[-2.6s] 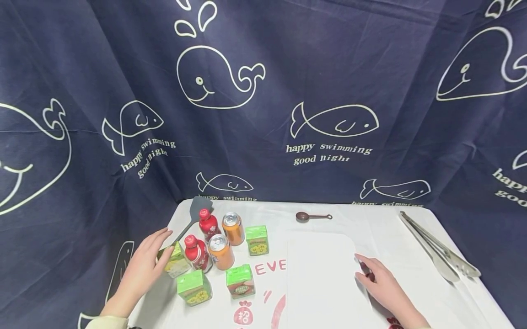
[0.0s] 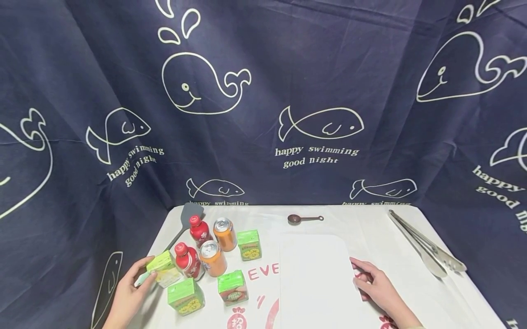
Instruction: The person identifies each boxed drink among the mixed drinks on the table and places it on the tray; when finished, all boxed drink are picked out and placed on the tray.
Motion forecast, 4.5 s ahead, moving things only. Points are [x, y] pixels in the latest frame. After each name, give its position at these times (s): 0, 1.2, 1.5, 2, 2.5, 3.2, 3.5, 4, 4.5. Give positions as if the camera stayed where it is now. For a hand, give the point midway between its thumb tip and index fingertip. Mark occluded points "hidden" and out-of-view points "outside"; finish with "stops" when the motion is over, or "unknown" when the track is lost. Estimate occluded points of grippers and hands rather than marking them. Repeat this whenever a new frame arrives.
pale yellow-green drink carton: [165, 269] [162, 267] [157, 261] [155, 247] [161, 235] [180, 226] [189, 224] [203, 224] [219, 224]
left hand: [158, 266] [155, 262] [151, 256] [149, 242] [154, 230] [173, 221] [182, 218] [196, 217] [214, 216]

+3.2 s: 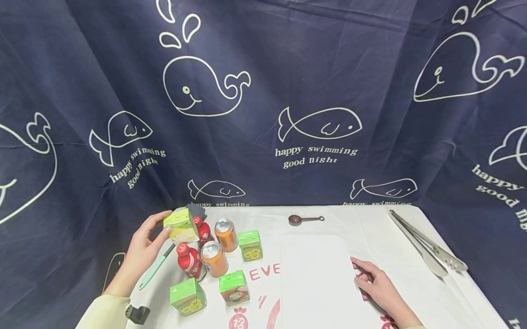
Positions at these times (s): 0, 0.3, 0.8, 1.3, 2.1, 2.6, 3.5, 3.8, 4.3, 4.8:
pale yellow-green drink carton: [181, 226] [190, 224] [204, 224] [219, 224] [237, 225] [251, 226] [281, 230] [288, 233] [303, 238] [317, 243]
left hand: [175, 221] [184, 219] [198, 218] [215, 216] [235, 218] [250, 218] [281, 224] [288, 226] [303, 229] [318, 234]

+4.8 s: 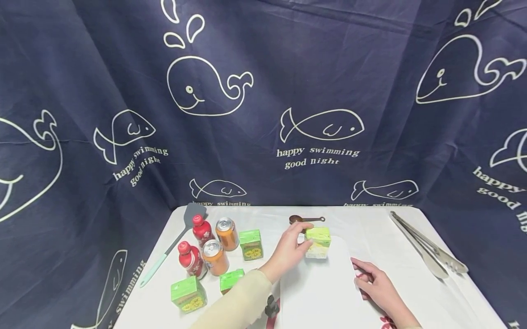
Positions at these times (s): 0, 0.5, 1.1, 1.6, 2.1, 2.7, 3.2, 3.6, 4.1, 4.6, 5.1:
pale yellow-green drink carton: [318, 243] [327, 248] stops
left hand: [319, 234] [329, 240] [333, 242] [332, 241] [331, 240] [318, 238] [304, 241] [289, 248] [268, 258] [250, 262] [228, 268]

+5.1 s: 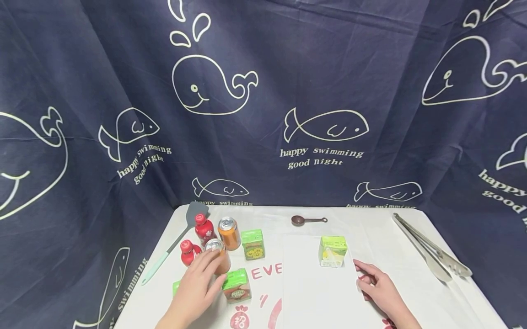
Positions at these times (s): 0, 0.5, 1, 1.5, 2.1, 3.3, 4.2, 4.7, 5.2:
green drink carton with yellow flowers: [176, 288] [176, 288] [176, 288] [176, 288] [197, 291] [196, 292] [196, 287] [203, 276] [217, 264]
left hand: [230, 267] [213, 271] [199, 276] [189, 285] [186, 289] [184, 291] [179, 284] [181, 271] [192, 258]

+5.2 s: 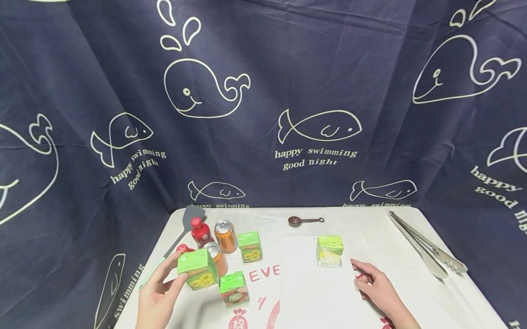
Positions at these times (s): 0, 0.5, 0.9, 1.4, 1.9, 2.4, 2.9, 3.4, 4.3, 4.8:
green drink carton with yellow flowers: [198, 269] [220, 261] [236, 262] [252, 261] [268, 263] [281, 266] [298, 272] [315, 279] [338, 289] [339, 289]
left hand: [188, 262] [211, 256] [230, 256] [246, 255] [262, 257] [278, 260] [296, 265] [315, 272] [338, 283] [338, 282]

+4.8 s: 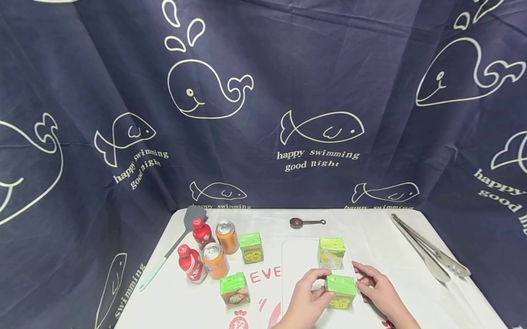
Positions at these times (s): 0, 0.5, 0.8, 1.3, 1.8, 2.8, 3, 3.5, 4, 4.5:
left hand: [339, 284] [338, 282] [326, 283] [299, 285] [277, 283] [237, 288] stops

